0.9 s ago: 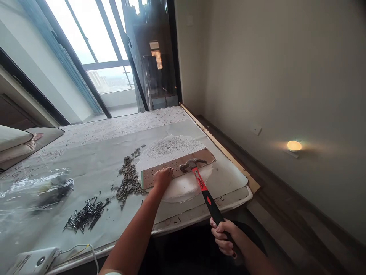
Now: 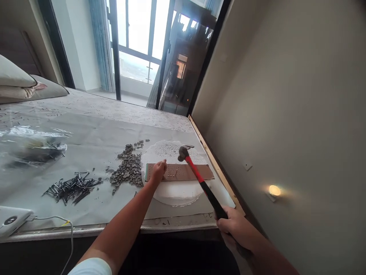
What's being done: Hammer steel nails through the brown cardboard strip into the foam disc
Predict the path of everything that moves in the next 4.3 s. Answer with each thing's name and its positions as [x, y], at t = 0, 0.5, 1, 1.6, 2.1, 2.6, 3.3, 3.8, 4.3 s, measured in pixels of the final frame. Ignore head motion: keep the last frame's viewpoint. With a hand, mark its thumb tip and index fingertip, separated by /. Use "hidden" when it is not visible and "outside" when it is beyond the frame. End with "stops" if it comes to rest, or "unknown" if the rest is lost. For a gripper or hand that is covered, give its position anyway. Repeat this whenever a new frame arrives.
red and black claw hammer: [204, 186] [194, 191] [196, 191] [204, 195] [210, 208] [209, 208] [209, 207] [209, 204] [211, 203]
steel nail: hidden hidden hidden hidden hidden hidden [159, 181] [179, 167] [182, 170]
left hand: [166, 161]/[165, 169] [164, 160]/[164, 169] [163, 160]/[164, 168] [164, 158]/[165, 167] [140, 183]/[134, 185] [142, 199]/[137, 198] [164, 182]/[158, 189] [180, 166]/[174, 175] [183, 167]/[177, 173]
right hand: [219, 226]/[216, 222] [214, 229]/[214, 224] [216, 230]/[215, 225] [217, 235]/[217, 231] [215, 240]/[214, 237] [211, 241]/[209, 235] [210, 240]/[208, 235] [212, 238]/[210, 232] [214, 236]/[211, 231]

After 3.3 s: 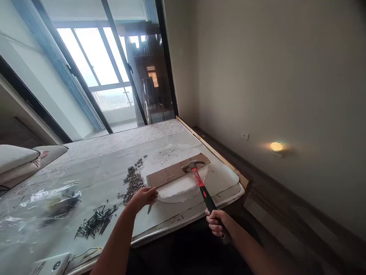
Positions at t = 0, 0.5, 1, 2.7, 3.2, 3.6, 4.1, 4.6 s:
red and black claw hammer: [204, 192] [204, 189] [206, 188] [201, 189] [198, 186] [189, 183] [186, 186] [191, 190]
steel nail: [154, 189] [171, 169] [177, 170] [176, 173] [176, 175] [176, 175] [176, 175] hidden
left hand: [158, 188]/[157, 196] [170, 169]/[169, 178] [176, 168]/[173, 175] [176, 172]/[175, 178] [168, 173]/[170, 176] [160, 171]/[164, 176] stops
right hand: [212, 218]/[211, 215] [213, 216]/[211, 212] [215, 214]/[212, 211] [212, 217]/[210, 215] [213, 212]/[212, 210] [208, 210]/[207, 208] [204, 211]/[204, 208] [208, 217]/[207, 213]

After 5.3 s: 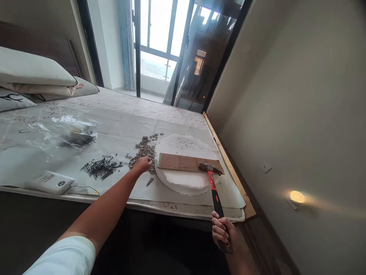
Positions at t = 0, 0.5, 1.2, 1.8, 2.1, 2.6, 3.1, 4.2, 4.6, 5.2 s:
red and black claw hammer: [215, 196] [213, 196] [213, 194] [214, 192] [214, 191] [215, 192] [213, 192] [213, 181] [219, 190] [219, 193]
steel nail: hidden hidden [172, 155] [192, 158] [193, 159] [192, 160] [192, 162] hidden hidden hidden
left hand: [152, 163]/[151, 165] [154, 176]/[150, 178] [173, 149]/[172, 156] [193, 157]/[188, 163] [193, 158]/[188, 163] [193, 159]/[187, 164] [193, 160]/[187, 165] [153, 161]/[149, 165] unknown
right hand: [219, 220]/[220, 217] [213, 222]/[213, 220] [213, 219]/[212, 216] [215, 219]/[213, 216] [215, 219]/[214, 216] [216, 220]/[215, 216] [214, 220]/[214, 216] [218, 214]/[217, 210] [222, 216]/[222, 213] [220, 218]/[220, 217]

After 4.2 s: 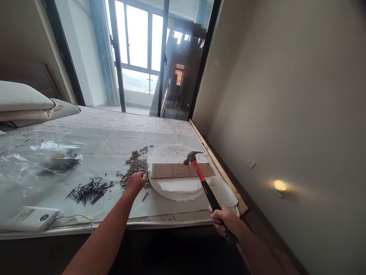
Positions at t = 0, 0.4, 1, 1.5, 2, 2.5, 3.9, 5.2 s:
red and black claw hammer: [205, 186] [213, 194] [214, 197] [212, 195] [212, 196] [212, 197] [213, 197] [214, 189]
steel nail: hidden hidden [152, 180] [182, 165] [186, 167] [187, 167] [187, 171] hidden
right hand: [213, 217]/[213, 213] [218, 218]/[219, 216] [217, 222]/[217, 220] [214, 222]/[214, 220] [213, 223]/[213, 221] [214, 224]/[214, 221] [215, 225]/[214, 222] [219, 215]/[219, 213]

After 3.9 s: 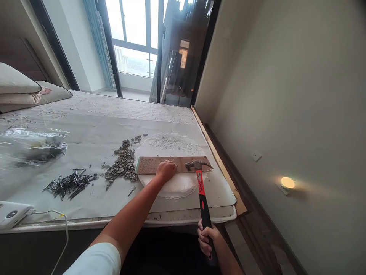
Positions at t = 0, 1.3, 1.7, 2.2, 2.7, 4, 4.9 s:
steel nail: [132, 191] [132, 191] [135, 187] [140, 182] [172, 158] [177, 161] [178, 163]
left hand: [177, 166]/[174, 171] [127, 184]/[121, 189] [135, 193]/[130, 194] [145, 187]/[143, 187] [176, 159]/[171, 164] [181, 160]/[175, 166] [179, 163]/[174, 168]
right hand: [202, 233]/[201, 229] [205, 227]/[206, 223] [205, 225]/[206, 221] [201, 225]/[201, 222] [204, 223]/[204, 220] [206, 224]/[206, 220] [207, 225]/[205, 221]

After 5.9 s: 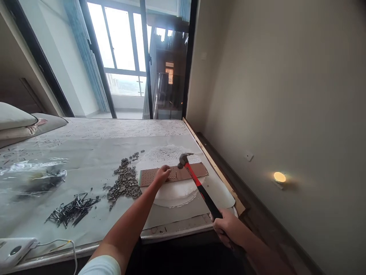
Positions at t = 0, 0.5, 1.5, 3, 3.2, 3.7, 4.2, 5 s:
red and black claw hammer: [201, 189] [190, 191] [192, 194] [175, 167] stops
left hand: [171, 171]/[169, 173] [162, 166]/[161, 170] [160, 165]/[160, 170] [128, 189]/[131, 180] [147, 196]/[148, 187] [159, 197]/[162, 188] [160, 194]/[163, 184] [162, 195]/[163, 185]
right hand: [216, 227]/[214, 222] [204, 225]/[204, 221] [204, 227]/[203, 223] [155, 176]/[155, 170] [176, 175]/[176, 176] [178, 180]/[177, 181] [175, 178]/[176, 178] [174, 179]/[174, 178]

